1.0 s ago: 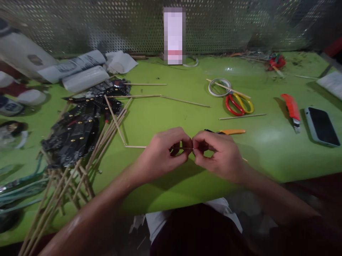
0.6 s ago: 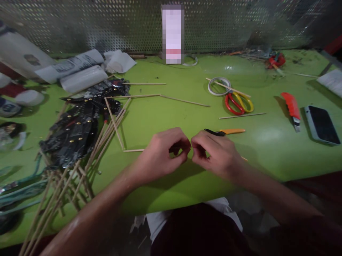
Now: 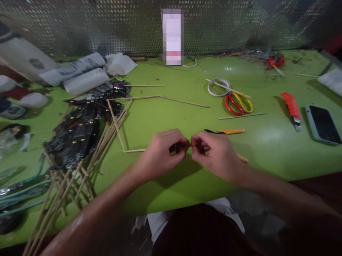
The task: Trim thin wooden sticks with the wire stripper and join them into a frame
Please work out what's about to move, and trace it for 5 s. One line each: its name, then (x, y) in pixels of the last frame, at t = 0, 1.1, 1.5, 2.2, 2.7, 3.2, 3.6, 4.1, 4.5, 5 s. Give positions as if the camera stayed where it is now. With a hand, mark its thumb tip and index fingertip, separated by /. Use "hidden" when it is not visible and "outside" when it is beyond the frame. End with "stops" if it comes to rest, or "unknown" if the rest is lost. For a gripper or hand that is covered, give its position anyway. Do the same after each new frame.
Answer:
right hand: (194, 149)/(194, 150) (191, 148)/(191, 150) (192, 147)/(192, 148) (189, 147)/(190, 149) (188, 150)/(196, 151) (194, 149)/(190, 149) (188, 146)/(187, 146) (186, 146)/(195, 149) (194, 145)/(194, 145) (224, 149)/(224, 127)

